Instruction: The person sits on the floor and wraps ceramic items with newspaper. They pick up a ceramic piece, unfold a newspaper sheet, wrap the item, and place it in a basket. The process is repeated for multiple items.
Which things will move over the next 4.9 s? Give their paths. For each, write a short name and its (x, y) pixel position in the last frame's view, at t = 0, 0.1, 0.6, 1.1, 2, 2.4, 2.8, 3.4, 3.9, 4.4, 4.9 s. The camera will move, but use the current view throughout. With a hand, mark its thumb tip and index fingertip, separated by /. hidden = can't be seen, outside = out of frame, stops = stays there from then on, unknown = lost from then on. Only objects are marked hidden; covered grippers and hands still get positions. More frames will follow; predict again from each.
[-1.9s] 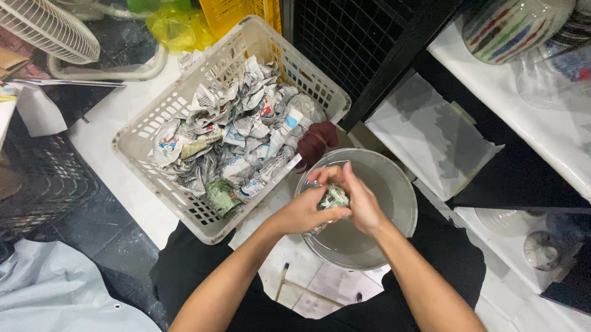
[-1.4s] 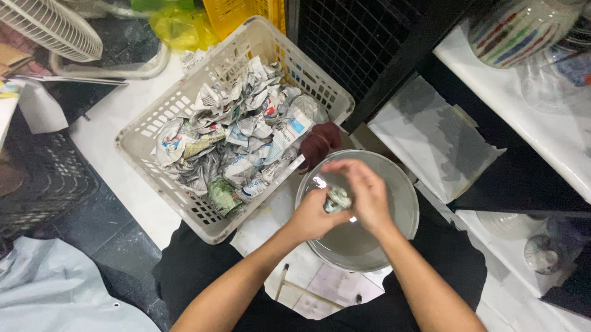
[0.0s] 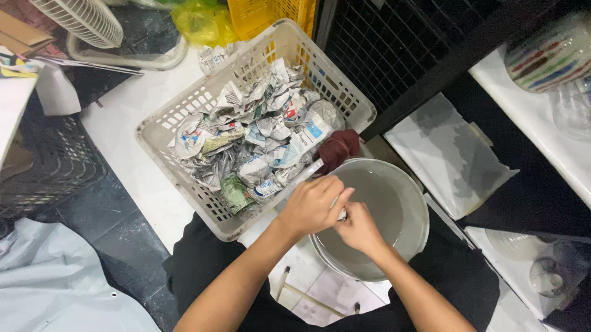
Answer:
small newspaper-wrapped item with green print: (340, 212) (340, 211) (287, 126) (307, 129) (312, 133) (316, 136) (315, 140) (310, 138) (310, 138) hidden hidden
newspaper sheet with red masthead: (284, 111) (284, 111) (284, 111) (284, 111) (284, 111) (284, 111) (284, 111) (284, 111) (283, 101) (285, 109) (267, 98)
long newspaper-wrapped bundle with blue print: (297, 148) (297, 148) (297, 148) (297, 148) (243, 174) (248, 188) (248, 188) (270, 174) (263, 167) stops
left hand: (351, 192)/(337, 195) (349, 189)/(337, 191) (292, 123)/(284, 126) (314, 147)/(305, 124) (304, 156)/(300, 124) (310, 152)/(307, 139) (318, 159)/(320, 155) (293, 143)/(286, 142) (294, 138)/(274, 101) (272, 125)/(270, 118) (241, 105)/(253, 96)
right hand: (335, 220)/(339, 218) (334, 218)/(337, 215) (304, 143)/(303, 127) (330, 128)/(318, 123) (336, 124)/(331, 122) (338, 137)/(331, 127) (326, 143)/(319, 137) (289, 120)/(306, 109) (306, 94)/(298, 101) (322, 90)/(318, 81) (311, 104)/(316, 90)

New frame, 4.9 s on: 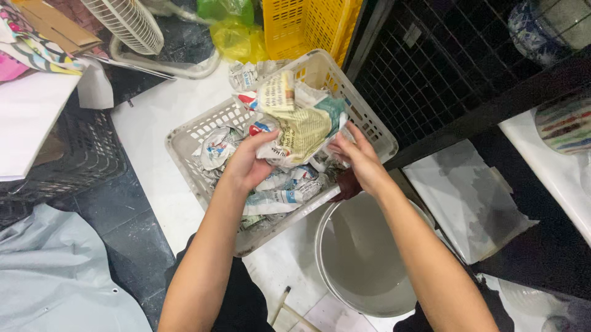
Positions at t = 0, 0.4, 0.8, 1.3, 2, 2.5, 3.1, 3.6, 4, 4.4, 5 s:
newspaper sheet with red masthead: (297, 124) (311, 154) (333, 228) (325, 218) (318, 208) (338, 230) (334, 214) (324, 213) (329, 216) (330, 221) (327, 215)
left hand: (274, 131)/(286, 123) (285, 189)/(283, 150) (280, 264)/(297, 216) (286, 221)/(289, 201) (297, 227)/(295, 205) (319, 249)/(320, 225) (322, 242)/(327, 228) (323, 261)/(310, 254) (327, 263)/(320, 254) (330, 272)/(333, 247) (328, 252)/(322, 246)
right hand: (340, 136)/(345, 121) (353, 170)/(355, 164) (395, 244)/(399, 224) (384, 246)/(386, 227) (368, 173)/(346, 168) (367, 263)/(380, 222) (372, 250)/(398, 217) (434, 237)/(458, 230) outside outside outside

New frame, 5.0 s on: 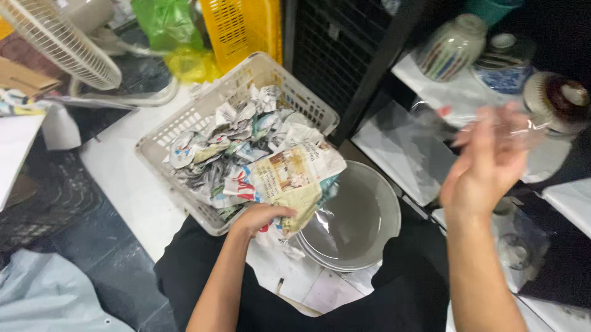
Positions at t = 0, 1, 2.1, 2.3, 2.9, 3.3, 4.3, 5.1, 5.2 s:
newspaper sheet with red masthead: (286, 183) (284, 184) (281, 185) (285, 186) (303, 178) (308, 174) (308, 169) (297, 174) (294, 174)
clear glass vase: (480, 127) (313, 203) (302, 202) (306, 205) (314, 204) (318, 205) (321, 205) (310, 198) (308, 200)
left hand: (292, 212)/(289, 213) (294, 220)/(300, 208) (285, 215)/(288, 205) (286, 223)/(291, 206) (274, 195)/(279, 186) (274, 198)/(279, 192) (301, 220)/(301, 210) (294, 208)/(295, 202) (290, 206)/(292, 200)
right hand: (483, 125)/(506, 110) (321, 207)/(328, 190) (336, 206)/(337, 186) (341, 200)/(334, 193) (338, 200)/(338, 193) (338, 203)/(336, 198) (337, 196)/(332, 196) (328, 210)/(328, 190) (321, 231)/(323, 195)

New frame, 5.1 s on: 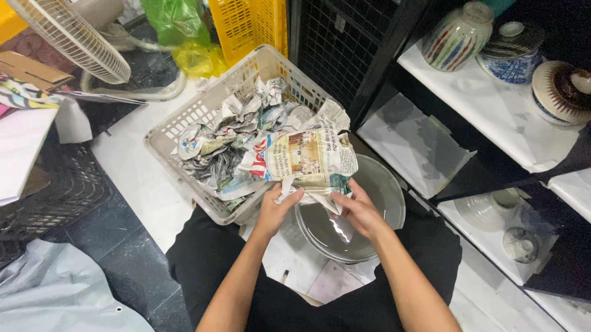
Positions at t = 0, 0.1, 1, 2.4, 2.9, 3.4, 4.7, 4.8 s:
newspaper sheet with red masthead: (303, 160) (300, 160) (307, 192) (326, 228) (331, 227) (328, 224) (317, 236) (320, 237)
left hand: (300, 194)/(301, 188) (296, 192)/(298, 187) (301, 220)/(301, 211) (322, 265)/(322, 246) (316, 275)/(330, 247) (333, 286)/(333, 250) (324, 277)/(319, 238) (322, 276)/(318, 237)
right hand: (334, 196)/(334, 176) (326, 216)/(328, 181) (336, 226)/(330, 222) (357, 267)/(350, 261) (366, 257)/(360, 255) (369, 258)/(362, 248) (345, 294)/(354, 247) (346, 296)/(354, 248)

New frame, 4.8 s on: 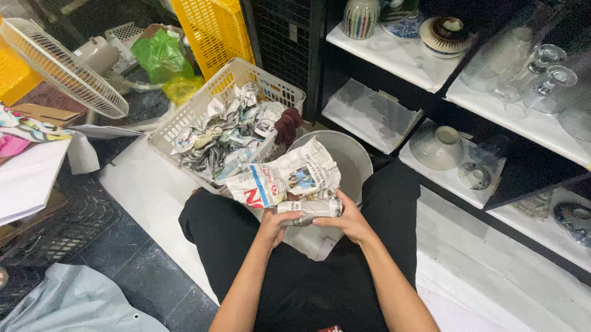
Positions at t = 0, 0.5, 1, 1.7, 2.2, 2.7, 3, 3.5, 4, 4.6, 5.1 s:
newspaper sheet with red masthead: (290, 184) (291, 188) (296, 189) (293, 189) (305, 180) (298, 190) (302, 191) (307, 195) (304, 198) (303, 201) (308, 207)
left hand: (297, 214)/(291, 190) (296, 206)/(297, 193) (307, 221)/(304, 201) (293, 206)/(293, 193) (272, 200)/(286, 192) (284, 213)/(282, 201) (289, 221)/(291, 207) (301, 213)/(297, 198) (300, 212)/(293, 201) (301, 216)/(293, 189) (300, 209)/(300, 204)
right hand: (316, 222)/(320, 191) (316, 213)/(322, 195) (323, 204)/(332, 190) (316, 219)/(320, 194) (328, 200)/(330, 190) (318, 209)/(321, 194) (322, 204)/(324, 193) (319, 214)/(320, 197) (318, 211)/(319, 198) (319, 219)/(317, 196) (317, 211)/(315, 198)

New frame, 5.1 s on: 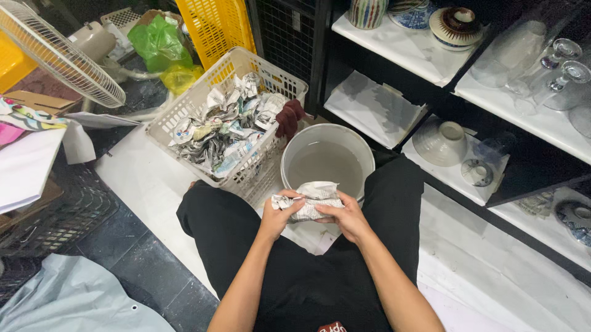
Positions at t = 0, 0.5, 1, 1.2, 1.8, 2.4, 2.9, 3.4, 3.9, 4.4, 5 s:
newspaper sheet with red masthead: (309, 201) (317, 198) (319, 190) (313, 193) (307, 194) (284, 187) (277, 152) (235, 115) (252, 122) (260, 121) (265, 124)
long newspaper-wrapped bundle with blue print: (236, 154) (236, 154) (236, 154) (236, 154) (236, 154) (236, 154) (236, 154) (236, 154) (236, 154) (244, 147) (220, 155)
left hand: (302, 204)/(301, 199) (315, 207)/(300, 182) (308, 197)/(295, 190) (301, 191)/(294, 191) (291, 191)/(286, 174) (286, 168)/(283, 168) (269, 132)/(273, 124) (227, 103)/(226, 103) (239, 120)/(231, 114) (242, 159)/(247, 155) (258, 145)/(253, 121)
right hand: (319, 206)/(317, 193) (329, 198)/(327, 191) (323, 200)/(330, 184) (311, 213)/(322, 194) (320, 194)/(316, 187) (286, 213)/(296, 182) (274, 173)/(273, 166) (235, 130)/(235, 104) (266, 121)/(251, 116) (273, 114)/(258, 113) (277, 126)/(266, 113)

